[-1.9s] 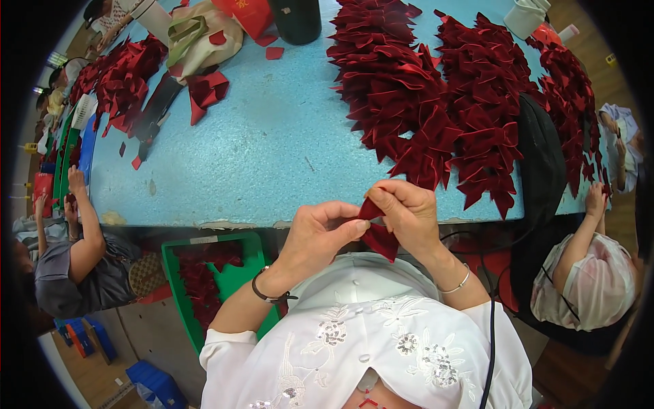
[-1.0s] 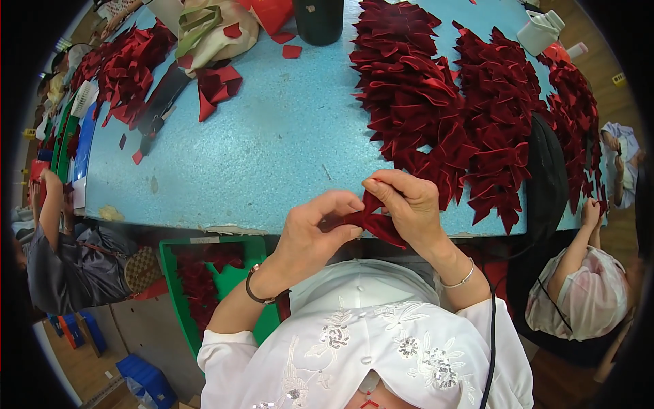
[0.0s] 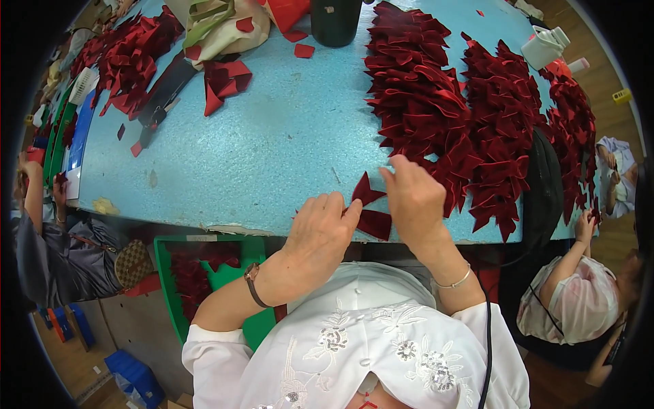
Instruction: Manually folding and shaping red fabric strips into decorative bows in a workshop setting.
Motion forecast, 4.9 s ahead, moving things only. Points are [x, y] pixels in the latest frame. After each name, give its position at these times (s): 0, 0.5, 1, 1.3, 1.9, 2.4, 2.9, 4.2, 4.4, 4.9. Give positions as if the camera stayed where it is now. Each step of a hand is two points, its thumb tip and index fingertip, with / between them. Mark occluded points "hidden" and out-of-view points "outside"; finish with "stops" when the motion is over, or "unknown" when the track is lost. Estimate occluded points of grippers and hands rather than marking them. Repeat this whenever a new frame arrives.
red velvet ribbon bow: [360, 211] [376, 198] [384, 211] [370, 209] [397, 208] [360, 184] [339, 173] [357, 147] [352, 147] [348, 154]
left hand: [331, 227]/[359, 200] [348, 215]/[370, 194] [356, 223]/[377, 201] [361, 224]/[362, 195] [398, 217]/[391, 193] [355, 215]/[353, 208] [331, 178]/[339, 163] [347, 128]/[332, 115] [344, 130]/[329, 115] [345, 149]/[335, 128]
right hand: [381, 173]/[393, 169] [367, 216]/[375, 172] [383, 235]/[388, 185] [422, 228]/[429, 191] [407, 207]/[403, 205] [388, 194]/[383, 179] [360, 175]/[354, 152] [373, 137]/[374, 134] [370, 138]/[372, 131] [356, 146]/[357, 146]

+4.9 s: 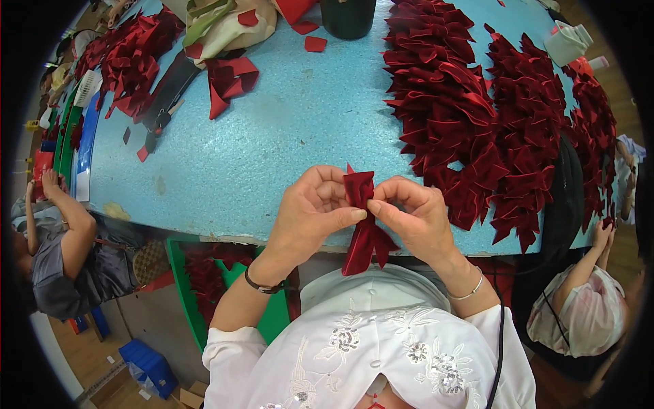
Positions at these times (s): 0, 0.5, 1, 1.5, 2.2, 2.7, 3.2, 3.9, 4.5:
red velvet ribbon bow: [365, 215] [358, 213] [354, 203] [345, 213] [345, 196] [377, 224] [418, 274] [464, 309] [437, 301]
left hand: [361, 213]/[349, 179] [346, 208]/[327, 184] [350, 203]/[330, 176] [337, 204]/[331, 196] [328, 201]/[313, 194] [361, 226]/[342, 221] [396, 267]/[369, 270] [457, 307]/[450, 295] [425, 305]/[409, 297]
right hand: [374, 203]/[375, 202] [368, 202]/[371, 202] [367, 195]/[372, 189] [358, 231]/[356, 224] [365, 199]/[366, 186] [389, 224]/[376, 210] [433, 275]/[411, 259] [462, 311]/[449, 301] [434, 310]/[430, 298]

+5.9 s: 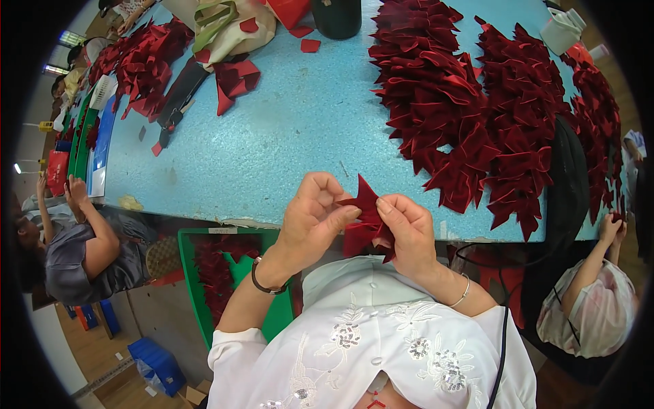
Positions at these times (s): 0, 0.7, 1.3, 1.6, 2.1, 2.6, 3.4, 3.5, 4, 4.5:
red velvet ribbon bow: [366, 218] [350, 229] [339, 224] [339, 224] [341, 230] [341, 240] [357, 222] [357, 220] [352, 218] [338, 212]
left hand: [349, 206]/[343, 184] [336, 227]/[333, 219] [336, 234]/[335, 220] [340, 233]/[336, 223] [333, 240]/[325, 215] [323, 251]/[318, 232] [337, 231]/[339, 228] [339, 228]/[339, 225] [336, 217]/[334, 215] [316, 209]/[308, 192]
right hand: [381, 202]/[371, 209] [366, 217]/[359, 224] [356, 210]/[348, 220] [349, 214]/[345, 221] [358, 209]/[347, 221] [352, 223]/[345, 237] [358, 207]/[353, 222] [357, 205]/[353, 220] [347, 203]/[346, 209] [350, 200]/[345, 214]

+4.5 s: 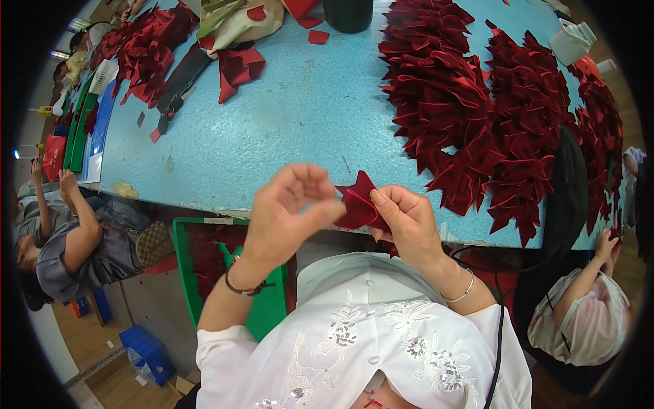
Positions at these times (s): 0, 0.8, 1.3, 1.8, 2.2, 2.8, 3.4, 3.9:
red velvet ribbon bow: [363, 207] [388, 223] [394, 208] [367, 212] [352, 227] [349, 215] [355, 223] [367, 227]
left hand: [344, 202]/[335, 182] [382, 220]/[378, 219] [374, 191]/[375, 194] [337, 192]/[345, 194] [340, 222]/[340, 220] [338, 209]/[327, 225] [340, 197]/[350, 215] [369, 195]/[369, 195]
right hand: [377, 194]/[369, 209] [399, 219]/[386, 224] [400, 207]/[390, 209] [380, 213]/[372, 215] [365, 226]/[357, 227] [356, 221]/[353, 211] [368, 231]/[360, 220] [374, 228]/[367, 225]

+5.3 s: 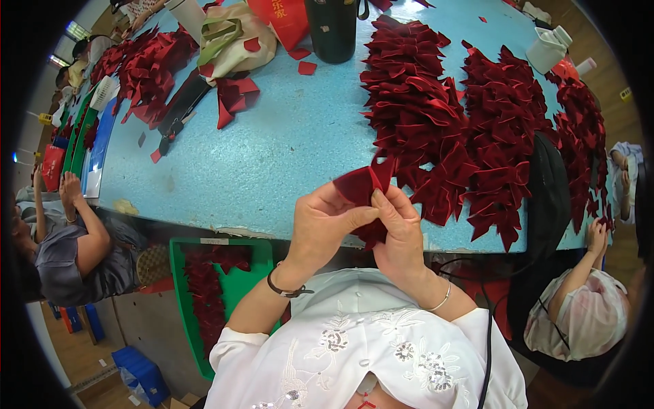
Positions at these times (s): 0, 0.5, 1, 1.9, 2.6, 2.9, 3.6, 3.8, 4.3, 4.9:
red velvet ribbon bow: [371, 201] [335, 223] [354, 229] [360, 217] [363, 212] [364, 214] [368, 224] [365, 233] [376, 242] [382, 238]
left hand: [375, 210]/[370, 184] [332, 230]/[335, 214] [355, 236]/[355, 217] [360, 224]/[362, 207] [360, 213]/[361, 200] [359, 210]/[362, 203] [364, 225]/[364, 216] [366, 234]/[369, 221] [375, 252]/[380, 238] [379, 236]/[380, 229]
right hand: [378, 196]/[370, 186] [360, 218]/[357, 204] [376, 221]/[375, 212] [384, 205]/[376, 198] [375, 208]/[371, 205] [372, 214]/[369, 208] [383, 222]/[382, 222] [396, 211]/[397, 205] [389, 218]/[386, 214] [399, 212]/[397, 213]

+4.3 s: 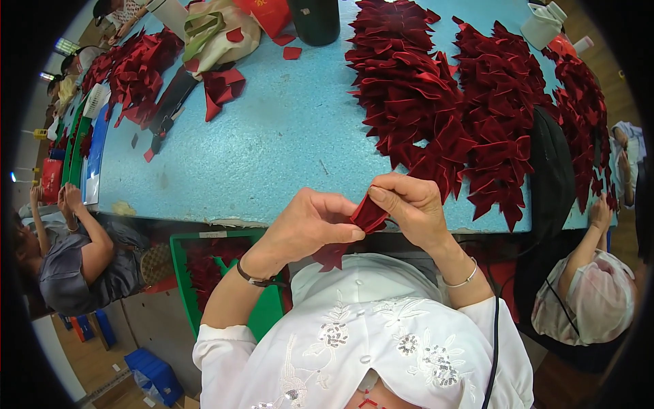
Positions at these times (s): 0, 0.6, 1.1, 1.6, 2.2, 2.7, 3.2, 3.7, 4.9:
red velvet ribbon bow: [360, 224] [366, 219] [360, 211] [360, 209] [363, 211] [362, 220] [356, 215] [361, 219] [340, 221]
left hand: [359, 236]/[365, 220] [361, 217]/[363, 208] [356, 207]/[363, 200] [352, 200]/[362, 195] [357, 204]/[370, 200] [364, 228]/[372, 214] [359, 226]/[362, 217] [371, 226]/[371, 206] [347, 214]/[356, 206]
right hand: [373, 194]/[370, 191] [384, 187]/[382, 188] [381, 198]/[379, 179] [388, 204]/[380, 185] [389, 200]/[382, 188] [377, 197]/[380, 187] [376, 189]/[377, 178] [374, 193]/[374, 188] [355, 184]/[360, 179]

